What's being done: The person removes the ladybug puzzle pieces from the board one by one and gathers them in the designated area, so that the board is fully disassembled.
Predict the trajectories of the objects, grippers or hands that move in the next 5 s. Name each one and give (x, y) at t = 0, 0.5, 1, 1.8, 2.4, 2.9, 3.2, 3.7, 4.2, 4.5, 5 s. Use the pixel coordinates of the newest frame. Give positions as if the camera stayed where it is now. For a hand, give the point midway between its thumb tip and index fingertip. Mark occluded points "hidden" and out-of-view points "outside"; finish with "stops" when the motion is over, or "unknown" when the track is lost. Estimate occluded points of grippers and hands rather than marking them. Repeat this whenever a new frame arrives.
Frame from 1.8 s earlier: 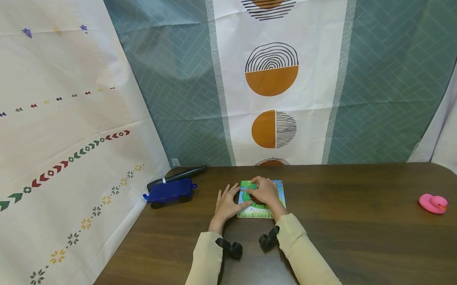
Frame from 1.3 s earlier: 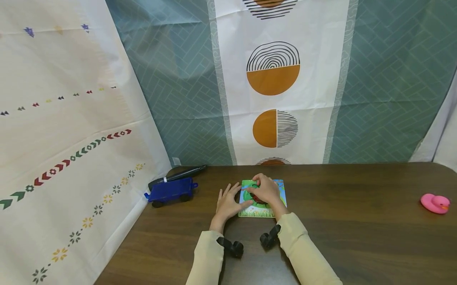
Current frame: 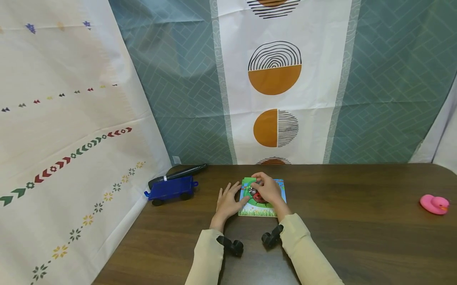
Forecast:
green corner puzzle piece: (249, 183) (250, 183) (250, 182) (249, 183) (249, 183) (252, 175) (263, 174) (295, 174) (302, 181) stops
right hand: (249, 180) (249, 180) (250, 179) (249, 180) (249, 179) (254, 173) (266, 170) (299, 171) (304, 175) (308, 175) (308, 176)

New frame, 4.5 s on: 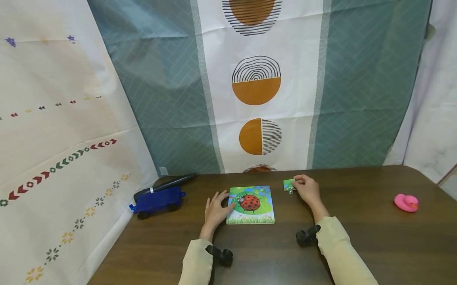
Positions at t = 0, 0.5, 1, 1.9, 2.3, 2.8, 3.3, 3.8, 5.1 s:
right hand: (292, 180) (292, 181) (290, 182) (291, 181) (269, 179) (241, 192) stops

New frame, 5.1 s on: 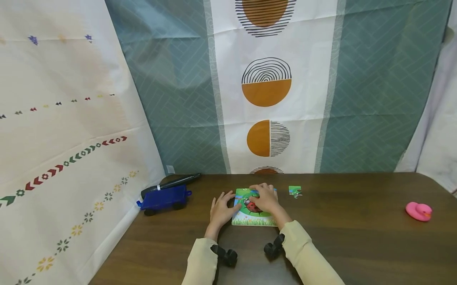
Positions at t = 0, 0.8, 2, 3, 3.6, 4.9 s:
blue, green and red edge puzzle piece: (255, 192) (255, 192) (256, 189) (258, 183) (296, 174) (311, 191)
right hand: (247, 193) (250, 191) (253, 192) (257, 184) (296, 169) (312, 189)

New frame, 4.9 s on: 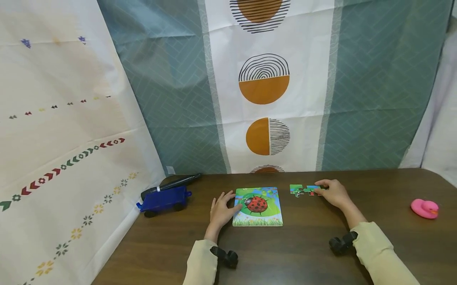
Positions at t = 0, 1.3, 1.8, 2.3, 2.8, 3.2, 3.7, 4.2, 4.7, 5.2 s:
blue corner puzzle piece with leaves: (270, 192) (270, 192) (270, 192) (270, 192) (270, 192) (270, 192) (269, 191) (270, 190) (273, 191) (280, 181)
right hand: (313, 187) (313, 183) (276, 187) (263, 198) (262, 200) (262, 200) (262, 199) (267, 195) (269, 189) (281, 179)

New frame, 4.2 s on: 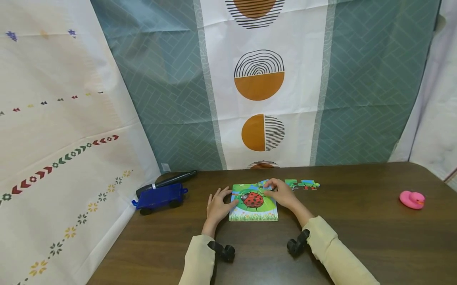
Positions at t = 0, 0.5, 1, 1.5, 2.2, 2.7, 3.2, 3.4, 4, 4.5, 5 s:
blue corner puzzle piece with leaves: (266, 186) (268, 186) (275, 177) (304, 168) (334, 180) (328, 184) stops
right hand: (262, 190) (265, 184) (277, 175) (305, 168) (337, 177) (332, 181) (331, 182) (331, 183) (326, 185) (327, 183) (331, 183)

